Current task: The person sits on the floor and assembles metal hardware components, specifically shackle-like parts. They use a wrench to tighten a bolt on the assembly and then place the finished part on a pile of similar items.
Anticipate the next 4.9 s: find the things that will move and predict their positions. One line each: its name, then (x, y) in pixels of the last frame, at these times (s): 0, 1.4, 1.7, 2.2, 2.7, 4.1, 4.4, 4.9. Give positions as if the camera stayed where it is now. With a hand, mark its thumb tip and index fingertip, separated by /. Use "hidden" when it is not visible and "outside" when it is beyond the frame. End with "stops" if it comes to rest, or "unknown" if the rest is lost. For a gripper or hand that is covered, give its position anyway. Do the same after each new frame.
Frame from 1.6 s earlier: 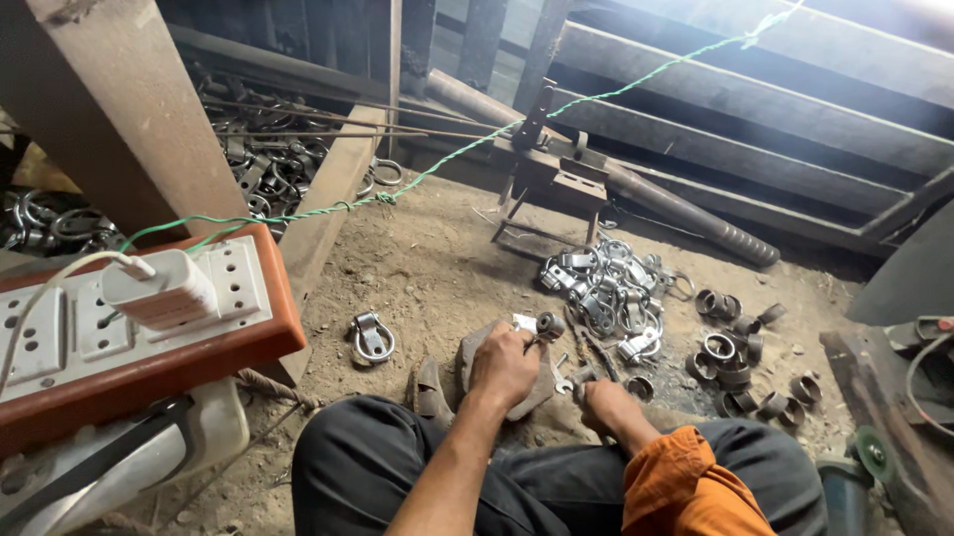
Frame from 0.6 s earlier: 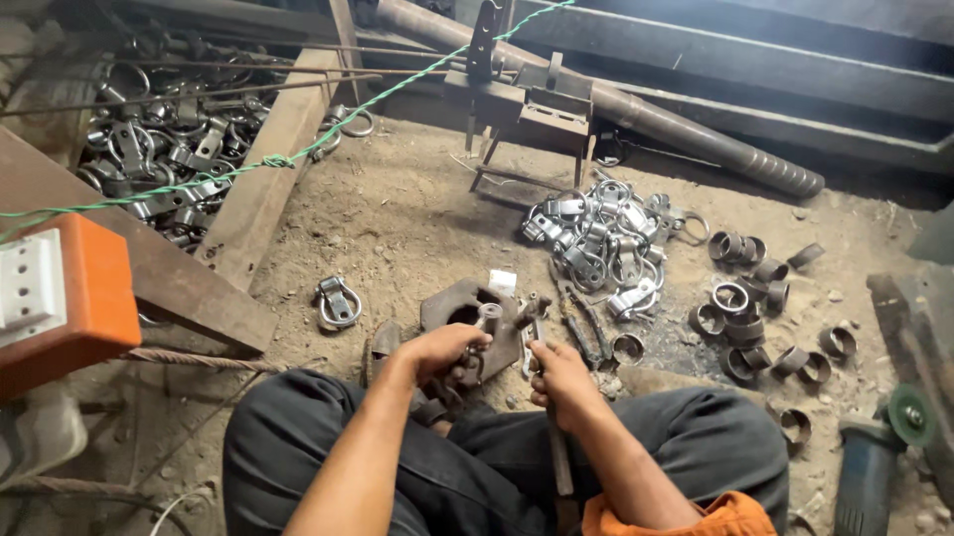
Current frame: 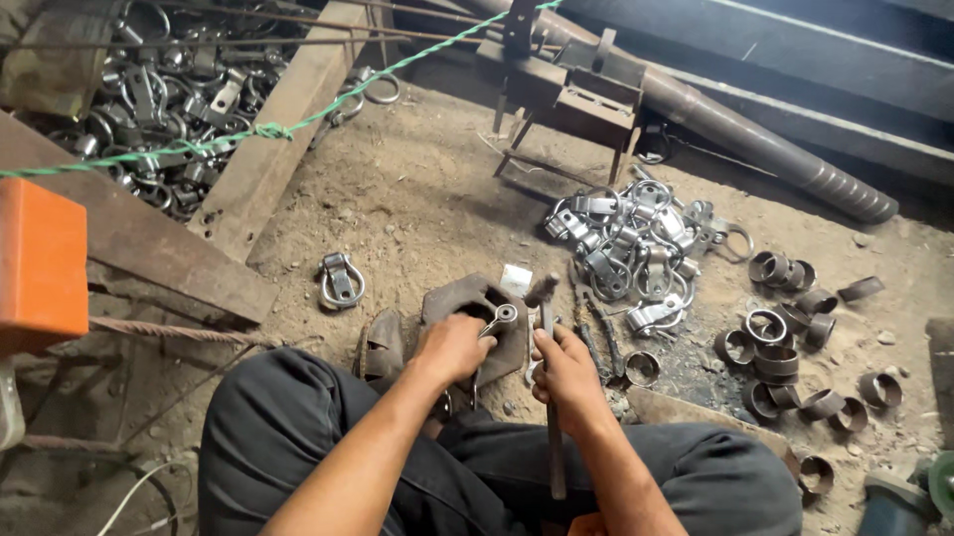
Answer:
hammer: (550, 372) (530, 352) (535, 344) (534, 369) (535, 356) (536, 374) stops
U-shaped steel shackle bow: (480, 339) (488, 331) (491, 328) (491, 329) (490, 355) (496, 396) (483, 376) (491, 324)
folded steel strap bracket: (499, 319) (510, 319) (511, 315) (510, 318) (518, 294) (532, 338) (569, 328) (554, 312)
left hand: (494, 341)/(480, 337) (471, 330)/(475, 335) (472, 329)/(478, 332) (475, 326)/(478, 330) (516, 309)/(511, 321) (533, 346)/(525, 368) (525, 337)/(505, 345) (487, 276)/(492, 286)
right hand: (540, 332)/(533, 334) (550, 340)/(539, 353) (564, 337)/(554, 329) (547, 343)/(540, 358) (563, 384)/(555, 361) (566, 315)/(559, 302) (585, 313)/(585, 301) (559, 337)/(573, 322)

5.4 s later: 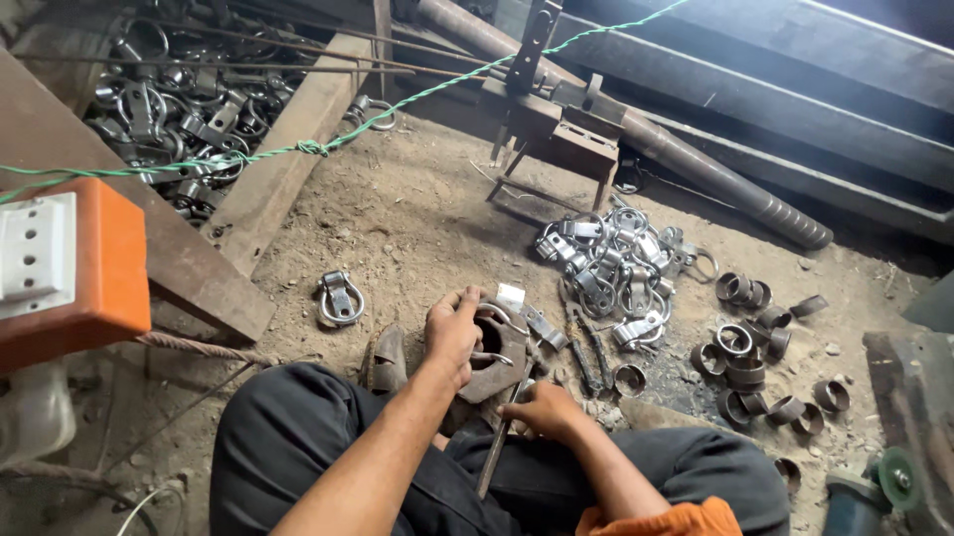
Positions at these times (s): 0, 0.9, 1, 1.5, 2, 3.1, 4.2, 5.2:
hammer: (507, 417) (643, 483) (617, 476) (594, 447) (717, 415) (586, 434) (579, 453) (612, 414)
U-shaped steel shackle bow: (493, 331) (491, 344) (496, 349) (488, 349) (494, 347) (490, 334) (493, 343) (497, 340)
left hand: (472, 287)/(483, 294) (477, 322)/(486, 314) (488, 337)/(502, 330) (493, 349)/(491, 339) (490, 347)/(486, 344) (477, 318)/(481, 320) (485, 346)/(486, 347) (482, 323)/(492, 328)
right hand: (502, 411)/(518, 419) (578, 407)/(566, 403) (556, 403)/(548, 405) (534, 396)/(531, 408) (632, 387)/(610, 392) (547, 388)/(547, 403) (573, 389)/(562, 397) (570, 389)/(566, 384)

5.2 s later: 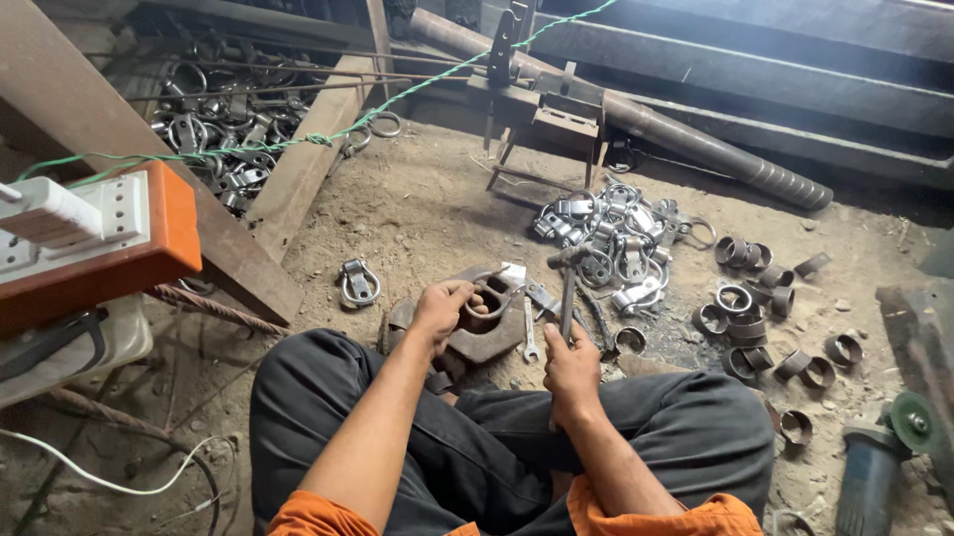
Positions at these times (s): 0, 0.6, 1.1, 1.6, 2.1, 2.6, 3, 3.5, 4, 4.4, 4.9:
hammer: (565, 325) (576, 320) (568, 319) (539, 347) (556, 333) (546, 338) (475, 367) (482, 375) stops
U-shaped steel shackle bow: (486, 299) (512, 335) (480, 310) (482, 311) (481, 314) (470, 279) (472, 266) (479, 267) (478, 273) (466, 284) (481, 305)
folded steel strap bracket: (543, 299) (543, 299) (543, 299) (543, 299) (543, 299) (543, 299) (543, 299) (530, 287) (533, 291) (561, 234) (534, 314)
left hand: (470, 285)/(481, 289) (518, 346)/(525, 338) (479, 306)/(477, 305) (482, 314)/(476, 314) (478, 315)/(474, 321) (459, 266)/(469, 269) (449, 254)/(463, 256) (460, 252)/(477, 254) (463, 248)/(474, 262) (467, 254)/(471, 262) (482, 286)/(483, 295)
right hand: (547, 328)/(545, 326) (553, 324)/(562, 310) (561, 318)/(553, 317) (541, 343)/(532, 357) (554, 335)/(546, 333) (540, 355)/(548, 323) (475, 404)/(478, 362) (543, 306)/(545, 287) (551, 311)/(554, 305) (580, 254)/(578, 244) (521, 322)/(525, 299)

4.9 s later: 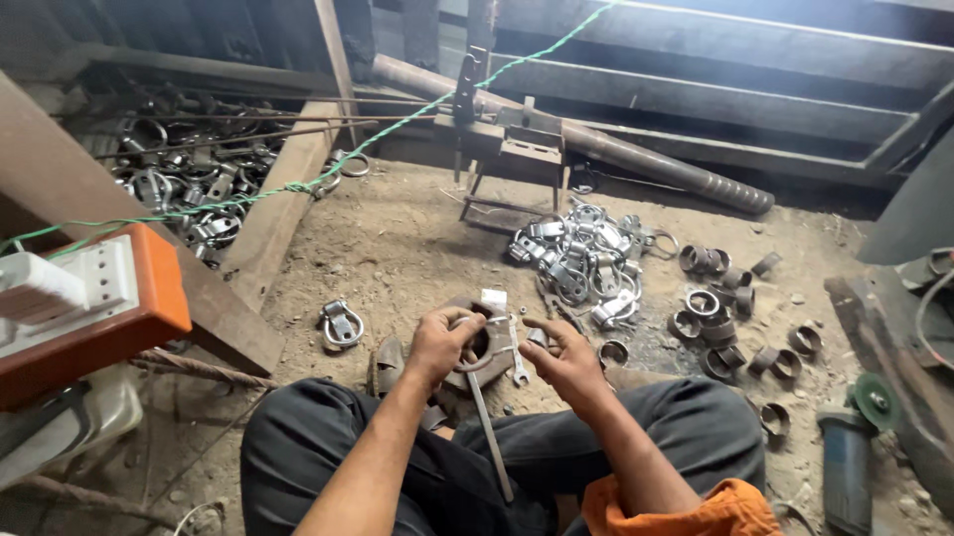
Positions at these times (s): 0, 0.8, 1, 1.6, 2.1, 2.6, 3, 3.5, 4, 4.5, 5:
U-shaped steel shackle bow: (483, 335) (500, 314) (501, 301) (491, 295) (487, 294) (491, 294) (493, 298) (483, 287) (499, 289) (482, 288) (469, 299)
folded steel strap bracket: (537, 339) (530, 321) (529, 320) (508, 317) (500, 324) (504, 320) (508, 323) (493, 322) (495, 311) (486, 316) (469, 330)
left hand: (482, 316)/(483, 324) (509, 313)/(514, 323) (515, 308)/(504, 296) (487, 285)/(484, 290) (462, 282)/(478, 300) (483, 279)/(485, 293) (485, 280)/(483, 288) (483, 281)/(484, 288) (507, 293)/(494, 286) (480, 285)/(482, 278) (461, 288)/(467, 287)
right hand: (524, 348)/(524, 324) (506, 331)/(529, 295) (506, 335)/(536, 285) (504, 332)/(532, 281) (501, 339)/(525, 284) (501, 336)/(520, 288) (503, 338)/(520, 289) (550, 298)/(550, 290) (536, 327)/(547, 316) (547, 330)/(552, 321) (549, 328)/(551, 322)

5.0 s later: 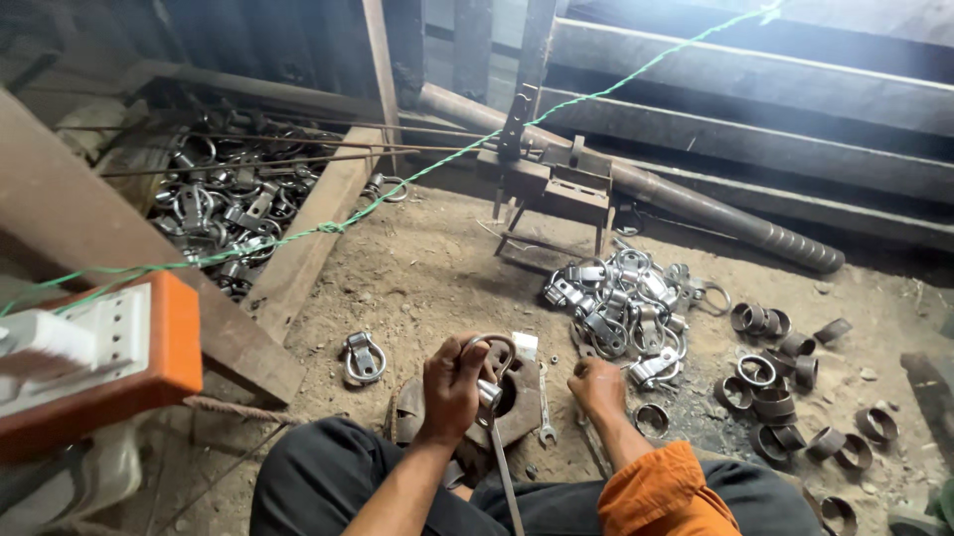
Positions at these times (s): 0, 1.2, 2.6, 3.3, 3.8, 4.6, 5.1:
U-shaped steel shackle bow: (490, 357) (495, 383) (482, 385) (512, 372) stops
folded steel strap bracket: (487, 393) (505, 432) (499, 434) (530, 405) (537, 400) (532, 403) (530, 405)
small steel bolt: hidden (531, 422) (517, 419) (528, 402) hidden hidden hidden
left hand: (483, 345)/(490, 342) (471, 366)/(488, 379) (446, 366)/(471, 380) (516, 382)/(513, 363) (523, 411)/(513, 366) (523, 414)/(509, 362) (519, 403)/(511, 372)
right hand: (574, 378)/(577, 371) (556, 411)/(554, 402) (533, 423)/(544, 414) (531, 413)/(542, 393) (538, 407)/(540, 384) (531, 414)/(534, 383) (530, 414)/(524, 386)

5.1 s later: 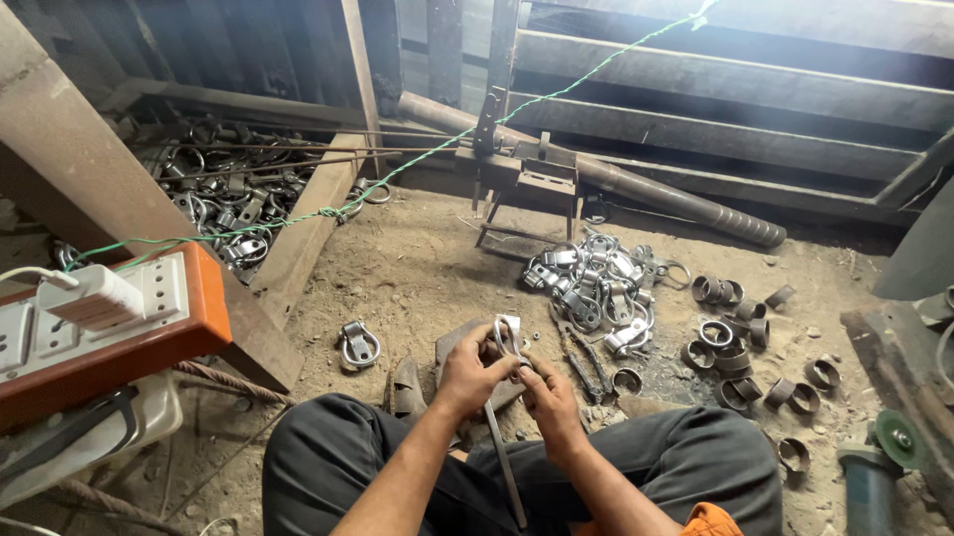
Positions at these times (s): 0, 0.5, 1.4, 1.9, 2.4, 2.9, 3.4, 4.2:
U-shaped steel shackle bow: (505, 338) (504, 337) (495, 344) (502, 341) (504, 342) (500, 341) (494, 337) (486, 321)
folded steel strap bracket: (523, 365) (522, 362) (516, 367) (523, 365) (526, 367) (524, 361) (512, 392) (501, 368)
left hand: (514, 362)/(504, 337) (505, 352)/(503, 338) (501, 349)/(496, 342) (502, 352)/(500, 340) (504, 353)/(501, 342) (504, 337)/(520, 345) (518, 347)/(501, 333) (485, 322)/(480, 320)
right hand: (523, 372)/(517, 352) (519, 372)/(523, 344) (523, 380)/(523, 348) (524, 374)/(525, 345) (507, 391)/(536, 330) (524, 368)/(536, 331) (515, 380)/(515, 335) (544, 344)/(544, 329)

